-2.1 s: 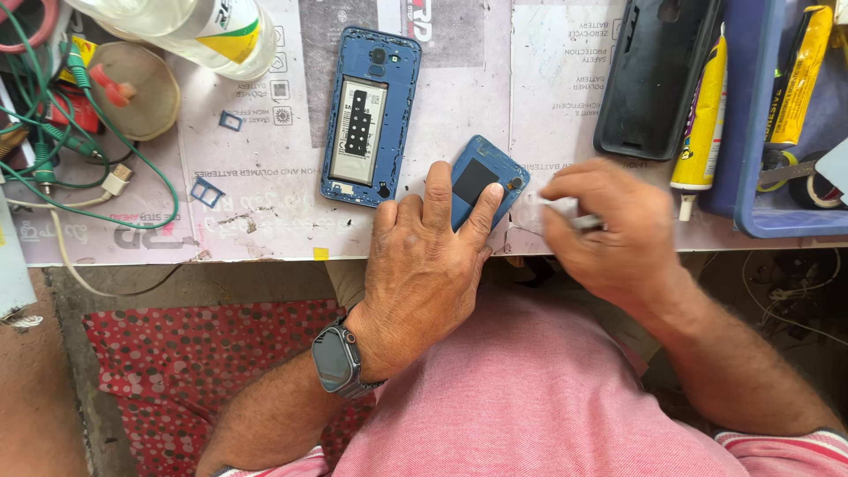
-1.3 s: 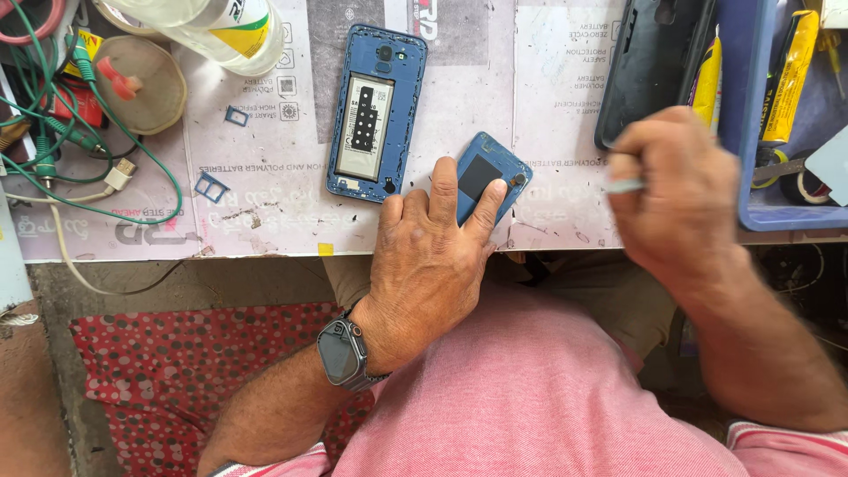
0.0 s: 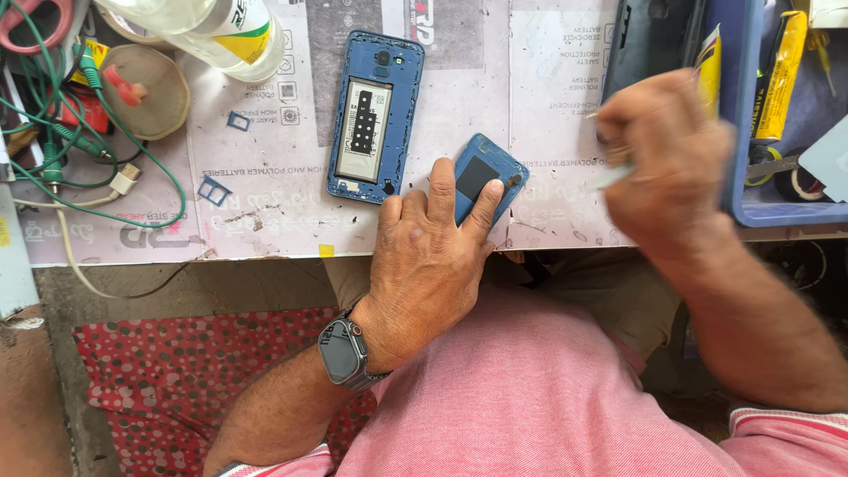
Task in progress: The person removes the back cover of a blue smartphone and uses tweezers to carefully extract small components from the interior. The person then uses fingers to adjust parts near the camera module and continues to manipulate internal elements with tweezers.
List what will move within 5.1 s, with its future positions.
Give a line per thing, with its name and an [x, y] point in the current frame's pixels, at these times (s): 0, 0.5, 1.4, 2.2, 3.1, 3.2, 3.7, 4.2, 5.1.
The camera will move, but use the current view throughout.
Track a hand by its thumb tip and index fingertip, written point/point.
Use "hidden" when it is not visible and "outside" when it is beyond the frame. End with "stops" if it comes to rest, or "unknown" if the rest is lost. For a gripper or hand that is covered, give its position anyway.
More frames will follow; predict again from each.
metal tweezers: [616, 175] [565, 217] [658, 190] [625, 216] [618, 204] [619, 202] [622, 194] [621, 203] [627, 198]
left hand: [481, 240]/[495, 179] [485, 244]/[491, 176] [474, 245]/[492, 173] [468, 228]/[489, 176] stops
right hand: [627, 125]/[609, 119] [577, 208]/[547, 169] [591, 200]/[587, 184] [565, 218]/[570, 203] [564, 206]/[577, 201] [567, 203]/[577, 200] [567, 191]/[582, 191] [567, 202]/[579, 201] [571, 197]/[589, 195]

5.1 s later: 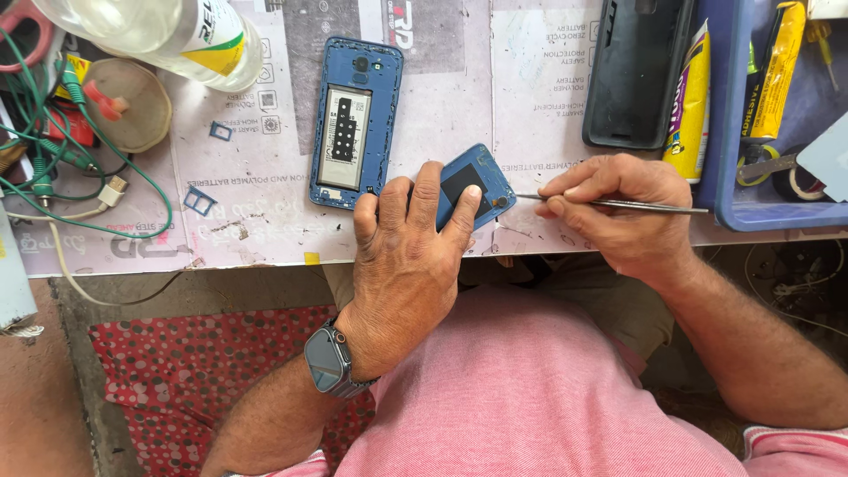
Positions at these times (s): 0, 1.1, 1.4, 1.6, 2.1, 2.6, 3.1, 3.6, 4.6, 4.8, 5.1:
metal tweezers: [611, 203] [606, 198] [606, 188] [605, 193] [652, 244] [622, 226] [608, 226] [607, 221] [607, 213] stops
left hand: [449, 237]/[473, 187] [449, 233]/[477, 189] [451, 231]/[479, 186] [452, 235]/[480, 196] [439, 238]/[482, 205] [452, 238]/[482, 206] [482, 247]/[480, 205] stops
right hand: [555, 202]/[572, 200] [551, 195]/[569, 197] [553, 184]/[571, 186] [552, 187]/[572, 190] [633, 235]/[584, 227] [572, 236]/[566, 218] [566, 238]/[579, 225] [564, 225]/[582, 218] [564, 217]/[579, 211] [562, 205]/[575, 200] [563, 211]/[579, 204]

